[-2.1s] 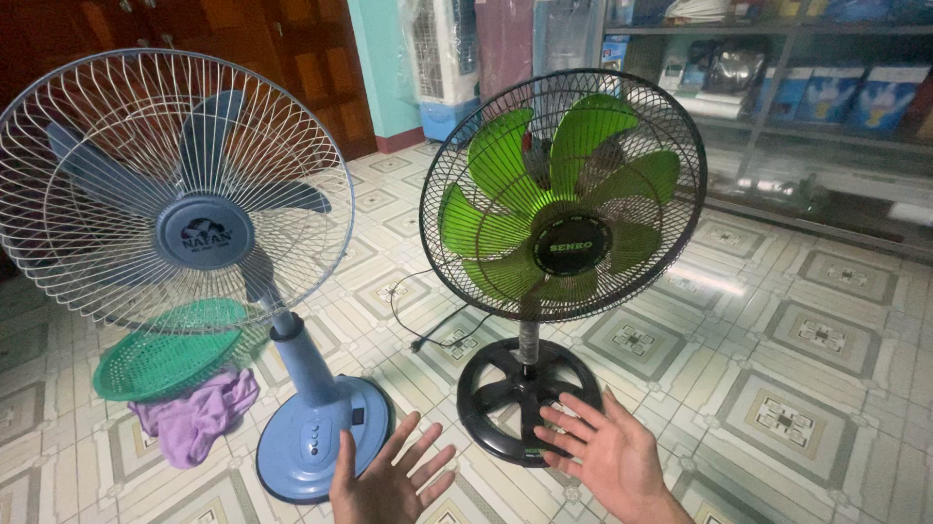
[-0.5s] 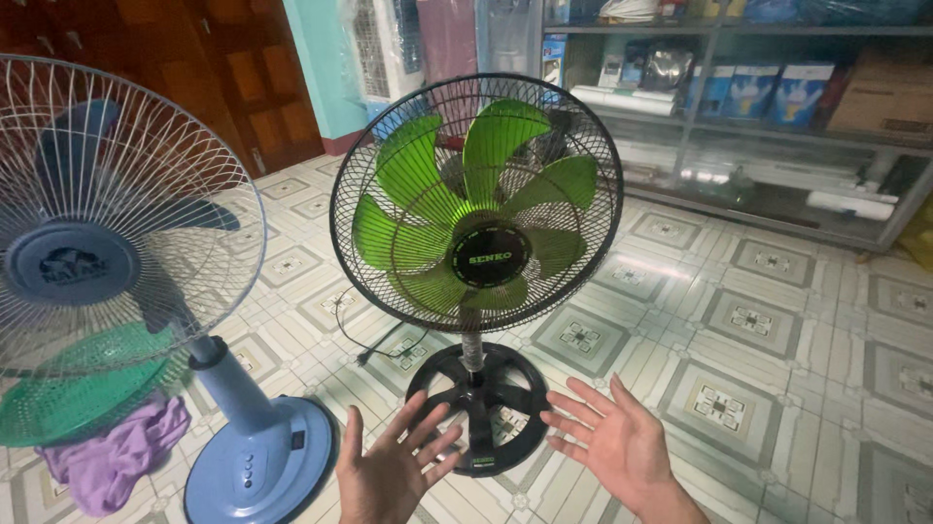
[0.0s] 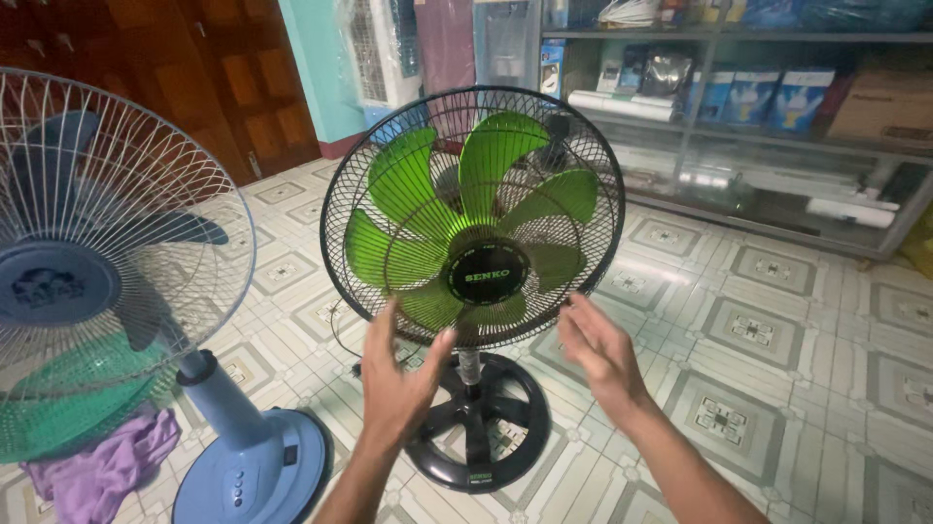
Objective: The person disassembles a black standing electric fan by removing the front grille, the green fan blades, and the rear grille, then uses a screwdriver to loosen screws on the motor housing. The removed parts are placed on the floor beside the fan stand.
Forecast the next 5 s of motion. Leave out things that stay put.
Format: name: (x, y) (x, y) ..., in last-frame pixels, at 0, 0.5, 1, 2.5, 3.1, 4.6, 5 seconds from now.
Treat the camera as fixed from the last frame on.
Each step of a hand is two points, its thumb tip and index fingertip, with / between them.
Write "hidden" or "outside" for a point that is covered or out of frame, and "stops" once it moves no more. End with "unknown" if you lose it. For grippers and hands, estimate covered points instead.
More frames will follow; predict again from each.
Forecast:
black wire front grille: (483, 252) (491, 235) (486, 239) (471, 248) (466, 247) (464, 254) (463, 258)
black standing fan with rear grille: (472, 287) (480, 266) (477, 251) (469, 256) (463, 254) (457, 264) (456, 273)
left hand: (447, 338)/(395, 299) (431, 234)/(341, 191) (417, 237)/(324, 186) (415, 153)/(374, 108) (436, 95)/(436, 104) (387, 118)/(386, 116) (326, 180)/(337, 183)
right hand: (567, 324)/(578, 295) (561, 221)/(629, 172) (569, 206)/(626, 154) (501, 203)/(561, 116) (440, 156)/(472, 114) (457, 129)/(484, 119) (441, 138)/(469, 118)

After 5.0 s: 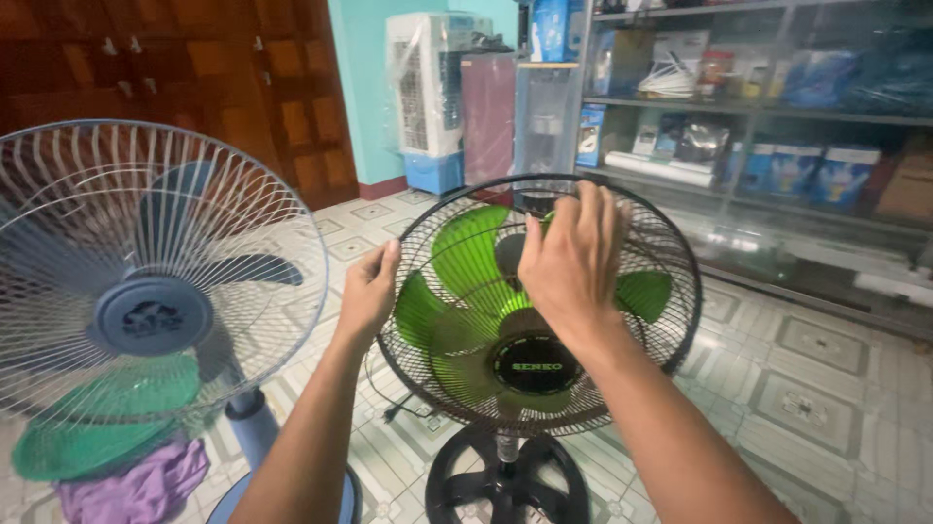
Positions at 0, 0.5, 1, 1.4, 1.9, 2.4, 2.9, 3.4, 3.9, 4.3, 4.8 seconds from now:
black wire front grille: (535, 339) (549, 332) (548, 334) (550, 335) (557, 336) (561, 335) (570, 333) (575, 339) (569, 333) (569, 342) (560, 335)
left hand: (395, 246)/(401, 248) (384, 272)/(400, 268) (386, 274)/(394, 270) (382, 275)/(393, 270) (384, 289)/(405, 295) (384, 348)/(398, 333) (413, 361)/(400, 346) (399, 357)/(408, 343) (395, 371)/(436, 355) (390, 369)/(412, 349) (383, 326)/(379, 313)
right hand: (529, 221)/(560, 203) (407, 298)/(401, 278) (400, 307)/(386, 262) (403, 287)/(414, 258) (410, 294)/(419, 275) (396, 355)/(396, 334) (391, 355)/(398, 322) (390, 355)/(394, 314) (397, 361)/(404, 336) (391, 382)/(396, 350) (385, 356)/(382, 316)

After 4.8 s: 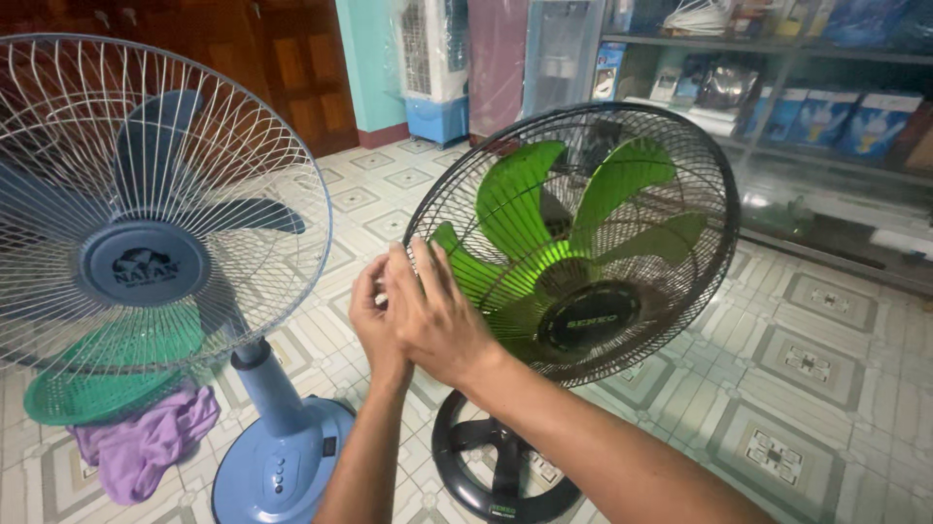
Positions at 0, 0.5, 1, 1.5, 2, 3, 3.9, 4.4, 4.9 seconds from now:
black wire front grille: (583, 285) (595, 283) (570, 284) (564, 288) (562, 293) (552, 303) (581, 293) (570, 315) (614, 464)
black standing fan with rear grille: (555, 303) (553, 305) (524, 301) stops
left hand: (396, 272)/(391, 258) (510, 221)/(423, 183) (669, 203)/(610, 96) (730, 242)/(692, 130) (725, 255)/(667, 140) (739, 285)/(710, 160) (714, 266)/(670, 137) (843, 295)/(722, 189) (676, 422)/(612, 379)
right hand: (400, 302)/(396, 261) (579, 207)/(627, 141) (744, 198)/(737, 179) (733, 215)/(719, 216) (728, 243)/(710, 244) (735, 314)/(683, 315) (676, 355)/(635, 359) (689, 367)/(601, 369) (755, 421)/(696, 388)

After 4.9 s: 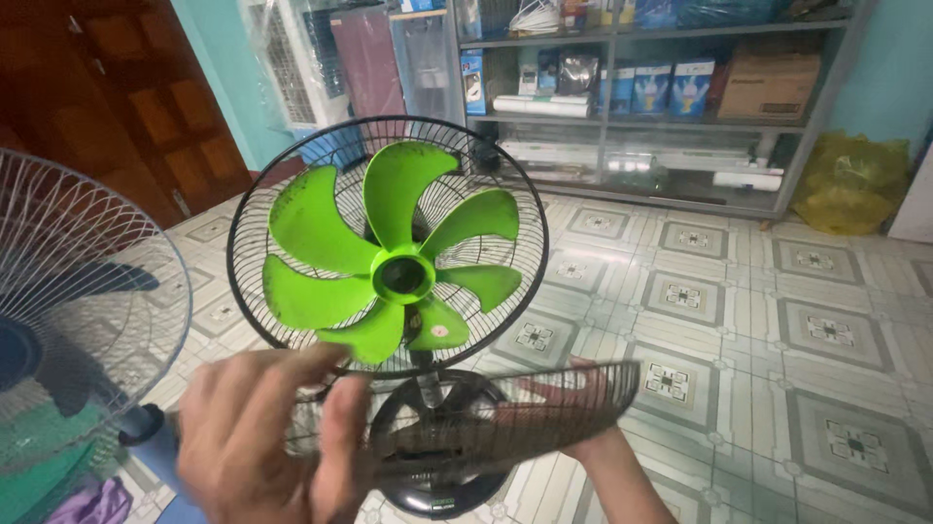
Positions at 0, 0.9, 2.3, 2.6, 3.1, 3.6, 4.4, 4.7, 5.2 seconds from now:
black wire front grille: (445, 422) outside (667, 364) (655, 356) (644, 370) (643, 390) (525, 403) stops
left hand: (364, 366)/(338, 348) (335, 495)/(302, 463) (554, 411)/(520, 390) (560, 406)/(531, 387) (572, 426)/(530, 408) (577, 444)/(540, 434) (544, 419)/(512, 400) (503, 417)/(467, 392) (420, 324)/(395, 309)
right hand: (594, 356)/(544, 342) (661, 418)/(642, 432) (760, 491)/(754, 500) (750, 489)/(739, 486) (737, 502)/(731, 502) outside (639, 420)/(686, 411) (598, 396)/(640, 375) (470, 317)/(489, 284)

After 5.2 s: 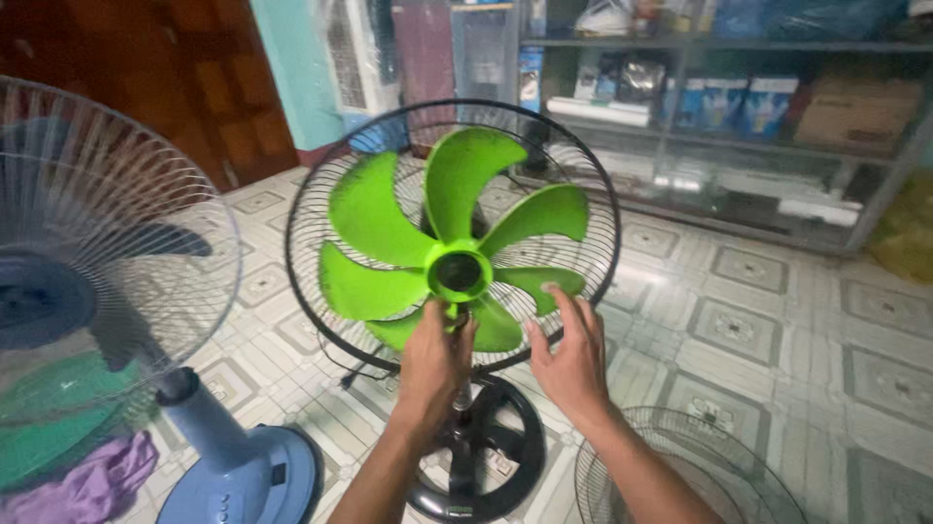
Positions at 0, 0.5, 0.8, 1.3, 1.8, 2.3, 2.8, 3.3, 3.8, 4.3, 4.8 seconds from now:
left hand: (475, 324)/(448, 305) (469, 288)/(445, 273) (469, 290)/(450, 269) (473, 284)/(439, 282) (466, 268)/(441, 295) (454, 264)/(449, 299) (444, 263)/(469, 279) (460, 298)/(445, 293) (457, 287)/(450, 261) (446, 267)/(474, 302) (460, 283)/(429, 294)
right hand: (530, 323)/(554, 290) (473, 254)/(462, 233) (475, 245)/(480, 243) (478, 247)/(480, 246) (482, 258)/(483, 252) (482, 257)/(481, 253) (487, 252)/(483, 248) (475, 249)/(477, 244) (485, 251)/(482, 238) (494, 268)/(489, 238) (505, 249)/(486, 230)

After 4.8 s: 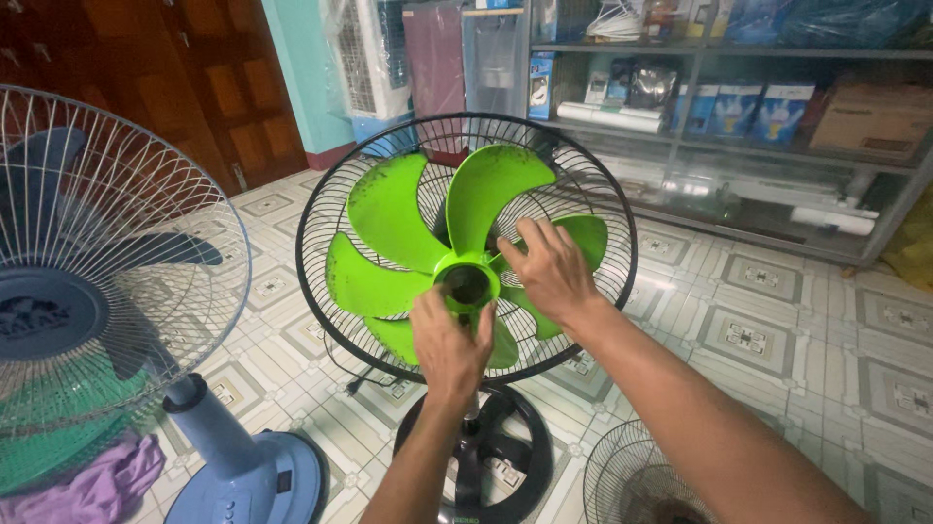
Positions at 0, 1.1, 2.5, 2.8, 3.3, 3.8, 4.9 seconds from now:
left hand: (474, 292)/(442, 301) (430, 286)/(479, 286) (487, 293)/(460, 306) (446, 287)/(482, 290) (463, 280)/(454, 307) (484, 290)/(449, 283) (476, 309)/(481, 289)

